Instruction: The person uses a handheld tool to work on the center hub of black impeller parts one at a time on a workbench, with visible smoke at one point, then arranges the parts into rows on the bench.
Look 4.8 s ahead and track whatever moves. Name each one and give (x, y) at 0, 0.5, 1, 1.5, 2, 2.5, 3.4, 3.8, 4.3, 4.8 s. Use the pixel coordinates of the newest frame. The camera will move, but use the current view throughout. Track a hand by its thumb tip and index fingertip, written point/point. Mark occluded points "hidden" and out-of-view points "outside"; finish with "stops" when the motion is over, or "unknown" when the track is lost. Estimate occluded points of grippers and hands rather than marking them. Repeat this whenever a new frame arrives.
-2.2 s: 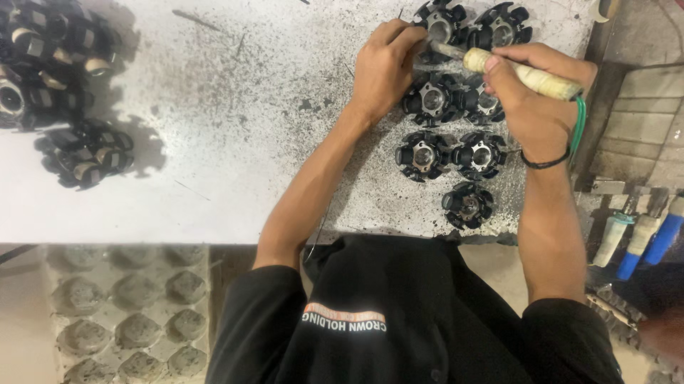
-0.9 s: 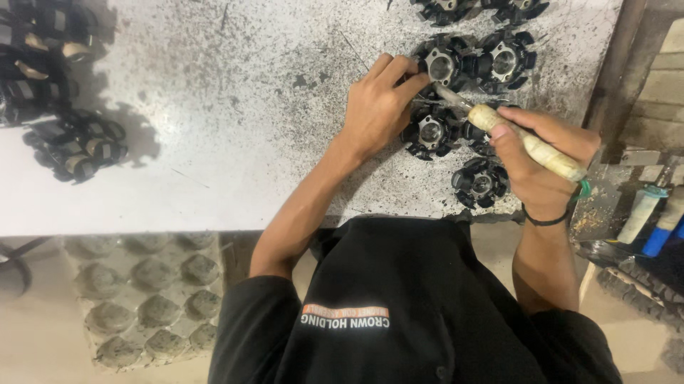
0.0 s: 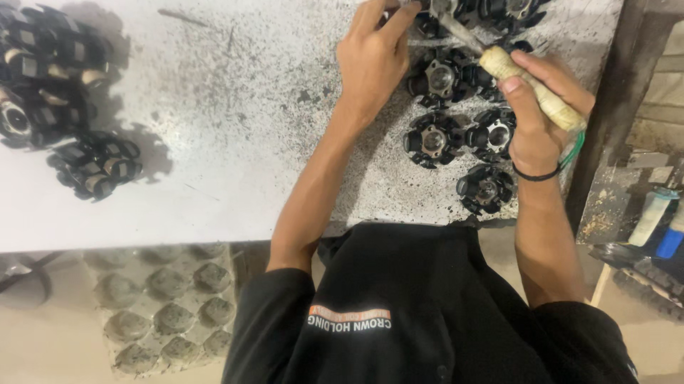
cream-handled soldering iron: (518, 79) (523, 79) (491, 218) (482, 222) (559, 218) (619, 216) (631, 205) stops
blue and cream soldering iron: (678, 222) (678, 222) (678, 222) (678, 222) (678, 222) (678, 222) (678, 222) (678, 222) (678, 222) (670, 197)
soldering iron with long blue handle: outside outside outside outside outside outside (609, 273) (542, 198) (626, 262) outside
piece of solder wire: hidden hidden (412, 153) (419, 151) (445, 188) (476, 230) (492, 231) (498, 238) (506, 248) (490, 238)
left hand: (401, 25)/(415, 6) (409, 17)/outside (392, 159)/(405, 148) (397, 162)/(411, 150) (396, 190)/(406, 185) (463, 228)/(476, 226) (481, 230)/(491, 230) (522, 213)/(528, 211) (493, 241)/(506, 241) (486, 238)/(493, 237)
right hand: (510, 79)/(517, 62) (515, 80)/(526, 60) (491, 219)/(489, 201) (467, 208)/(478, 194) (550, 207)/(543, 196) (615, 243)/(589, 205) (581, 279)/(592, 286) (486, 242)/(501, 236) (616, 286)/(619, 257) (644, 209)/(661, 202)

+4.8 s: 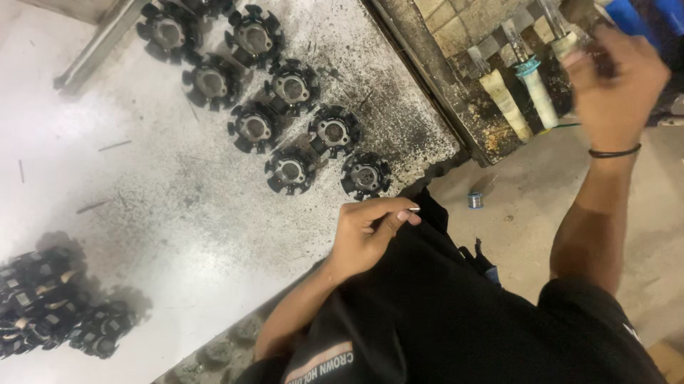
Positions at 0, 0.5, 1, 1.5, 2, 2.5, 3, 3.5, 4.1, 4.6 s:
blue and cream soldering iron: (572, 53) (470, 173) (376, 160) (367, 187) (352, 191) (362, 188) (361, 186) (355, 153) (328, 139) (317, 115)
piece of solder wire: (413, 209) (468, 200) (389, 188) (299, 179) (304, 177) (303, 176) (302, 177) hidden hidden hidden
left hand: (408, 212)/(416, 206) (458, 199)/(467, 191) (377, 198)/(382, 188) (295, 190)/(293, 180) (301, 188)/(300, 177) (298, 190)/(298, 176) (298, 191)/(296, 177) (272, 203)/(277, 187) (273, 148)/(269, 142) (275, 149)/(273, 135)
right hand: (582, 71)/(596, 52) (479, 188)/(493, 174) (434, 159)/(398, 123) (396, 190)/(385, 167) (391, 189)/(383, 167) (397, 188)/(384, 166) (399, 183)/(385, 162) (408, 142)/(393, 123) (363, 134)/(350, 117) (361, 107)/(340, 95)

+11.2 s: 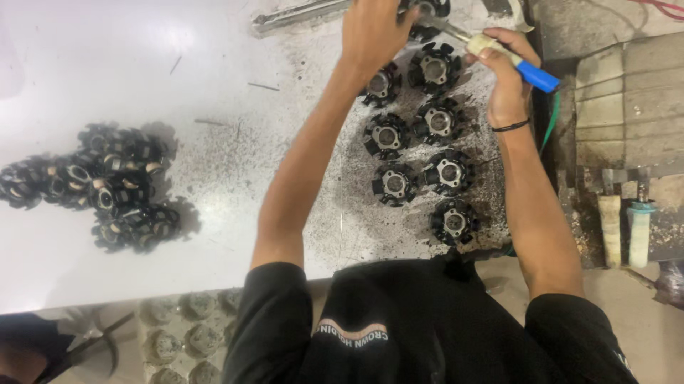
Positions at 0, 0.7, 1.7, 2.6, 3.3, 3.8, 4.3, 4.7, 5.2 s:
blue and cream soldering iron: (494, 51) (488, 54) (488, 55) (495, 114) (494, 115) (493, 115) (509, 172) (498, 172) (493, 176)
piece of solder wire: hidden hidden hidden (416, 69) (417, 65) (418, 84) (420, 104) (421, 121) hidden
left hand: (404, 14)/outside (398, 16)/(402, 14) (401, 16)/(405, 7) (407, 70)/(412, 65) (407, 68)/(414, 66) (408, 67)/(411, 62) (412, 129)/(412, 114) (412, 124)/(415, 119) (411, 125)/(419, 119)
right hand: (489, 53)/(487, 34) (479, 55)/(476, 34) (479, 57)/(476, 35) (485, 114)/(486, 97) (485, 114)/(487, 96) (483, 114)/(484, 95) (501, 165)/(504, 146) (489, 171)/(490, 150) (487, 175)/(487, 154)

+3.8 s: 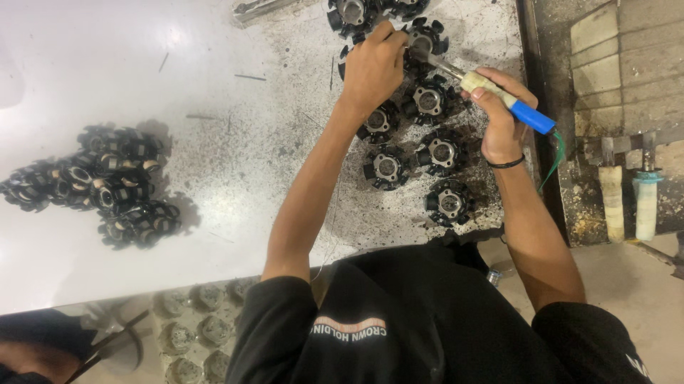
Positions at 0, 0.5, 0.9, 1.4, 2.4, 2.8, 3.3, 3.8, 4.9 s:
blue and cream soldering iron: (488, 91) (507, 150) (497, 150) (491, 155) (518, 152) (513, 210) (526, 197) (529, 201) (533, 264)
piece of solder wire: (410, 64) (412, 85) (414, 103) hidden hidden (429, 156) (433, 157) (435, 158) (437, 202)
left hand: (399, 47)/(402, 42) (405, 111)/(405, 96) (405, 106)/(408, 100) (404, 107)/(412, 100) (407, 97)/(406, 93) (418, 162)/(424, 155) (421, 167)/(427, 159) (421, 168)/(427, 159) (422, 210)/(432, 200)
right hand: (478, 91)/(479, 71) (499, 143)/(501, 122) (487, 149)/(488, 128) (484, 154)/(485, 133) (512, 155)/(513, 131) (505, 212)/(508, 190) (517, 202)/(512, 181) (520, 205)/(518, 183) (527, 267)/(526, 244)

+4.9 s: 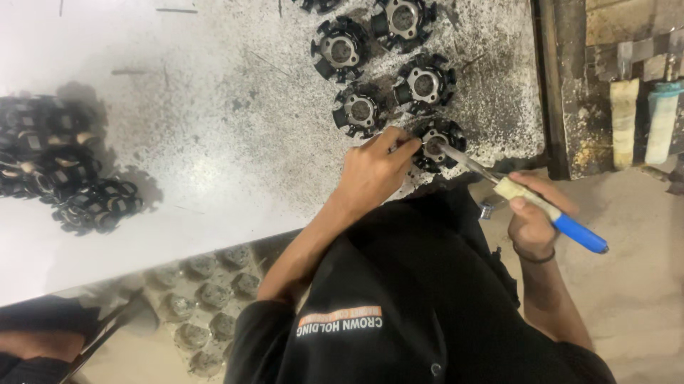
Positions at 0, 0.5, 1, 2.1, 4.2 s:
blue and cream soldering iron: (527, 199) (522, 202) (517, 212) outside outside
left hand: (406, 155)/(417, 142) (414, 161)/(421, 148) (410, 164)/(419, 151) (358, 132)/(356, 122) (440, 162)/(456, 181)
right hand: (521, 203)/(520, 178) (511, 207)/(507, 179) (507, 212)/(508, 186) outside/(675, 162) unknown

